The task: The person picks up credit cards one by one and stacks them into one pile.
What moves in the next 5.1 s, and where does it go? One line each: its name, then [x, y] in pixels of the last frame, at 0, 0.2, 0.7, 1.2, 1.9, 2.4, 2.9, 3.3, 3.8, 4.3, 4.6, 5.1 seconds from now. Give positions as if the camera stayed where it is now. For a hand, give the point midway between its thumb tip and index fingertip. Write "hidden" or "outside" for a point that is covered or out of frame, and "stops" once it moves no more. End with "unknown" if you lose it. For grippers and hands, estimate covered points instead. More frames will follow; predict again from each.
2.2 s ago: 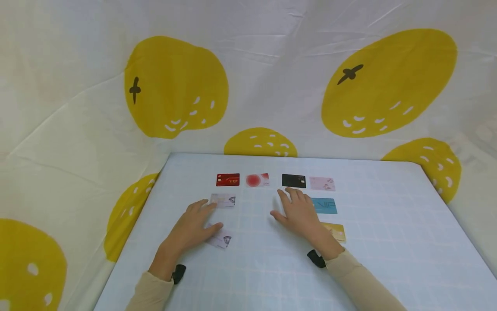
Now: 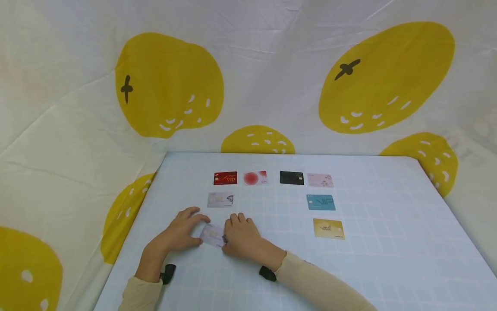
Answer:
pale lavender card: [214, 235] [214, 236] [214, 235] [214, 235] [214, 235] [215, 234] [224, 227] [240, 215] [261, 203] [272, 203] stops
left hand: [202, 235] [202, 236] [203, 235] [203, 236] [203, 235] [202, 230] [210, 222] [226, 212] [247, 199] [259, 200] stops
right hand: [224, 240] [224, 240] [224, 240] [222, 240] [221, 239] [222, 232] [233, 221] [252, 210] [273, 198] [284, 198] stops

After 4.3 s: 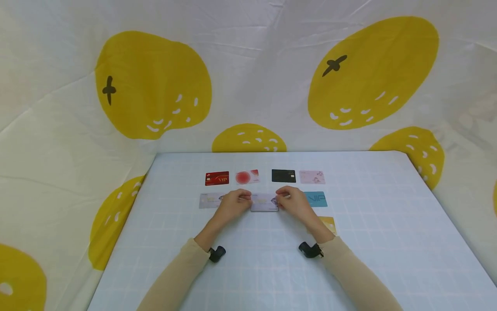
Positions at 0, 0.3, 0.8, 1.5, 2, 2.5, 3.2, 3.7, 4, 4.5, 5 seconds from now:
left hand: [251, 200] [253, 202] [253, 203] [253, 202] [245, 201] [212, 197] [198, 199] stops
right hand: [276, 196] [276, 199] [276, 200] [276, 199] [273, 196] [252, 193] [223, 195] stops

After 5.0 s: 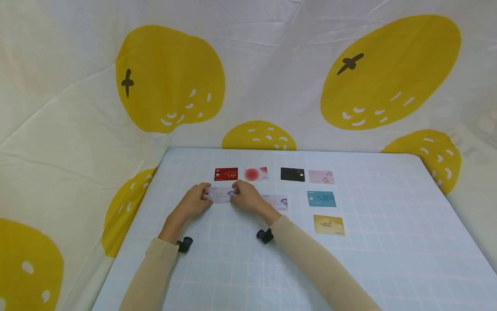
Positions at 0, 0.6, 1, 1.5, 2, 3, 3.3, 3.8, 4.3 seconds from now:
pale lavender card: [221, 194] [224, 193] [232, 191] [249, 191] [267, 196] [276, 202] stops
left hand: [208, 194] [210, 192] [217, 189] [235, 191] [253, 195] [263, 202] stops
right hand: [230, 194] [233, 191] [240, 188] [259, 187] [278, 191] [286, 196] stops

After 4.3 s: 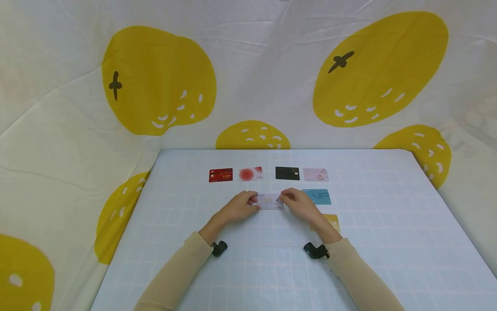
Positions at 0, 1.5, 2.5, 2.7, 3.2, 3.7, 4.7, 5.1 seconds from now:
pale lavender card: [270, 201] [260, 195] stops
left hand: [259, 203] [224, 188] [208, 173] stops
right hand: [280, 197] [263, 182] [230, 170] stops

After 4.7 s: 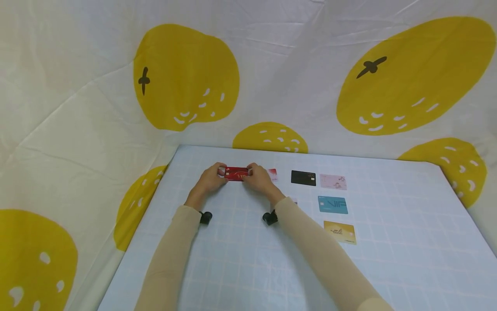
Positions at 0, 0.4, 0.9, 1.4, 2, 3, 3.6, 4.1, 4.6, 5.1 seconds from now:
red VIP card: [237, 174] [237, 173] [242, 171] [251, 176] [258, 180] [277, 192] [282, 199] [285, 203] stops
left hand: [225, 173] [223, 173] [227, 172] [237, 177] [244, 181] [262, 191] [269, 198] [272, 203] [273, 205] [275, 207]
right hand: [243, 173] [244, 172] [251, 168] [261, 171] [270, 178] [290, 189] [296, 196] [298, 200] stops

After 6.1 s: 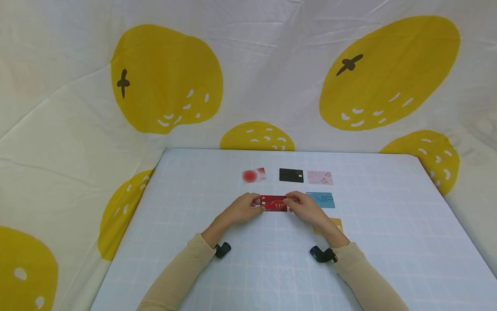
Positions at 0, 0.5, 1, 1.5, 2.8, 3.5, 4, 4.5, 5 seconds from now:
left hand: [263, 206] [263, 206] [260, 202] [250, 186] [243, 176] stops
right hand: [284, 200] [284, 199] [285, 198] [279, 183] [262, 173] stops

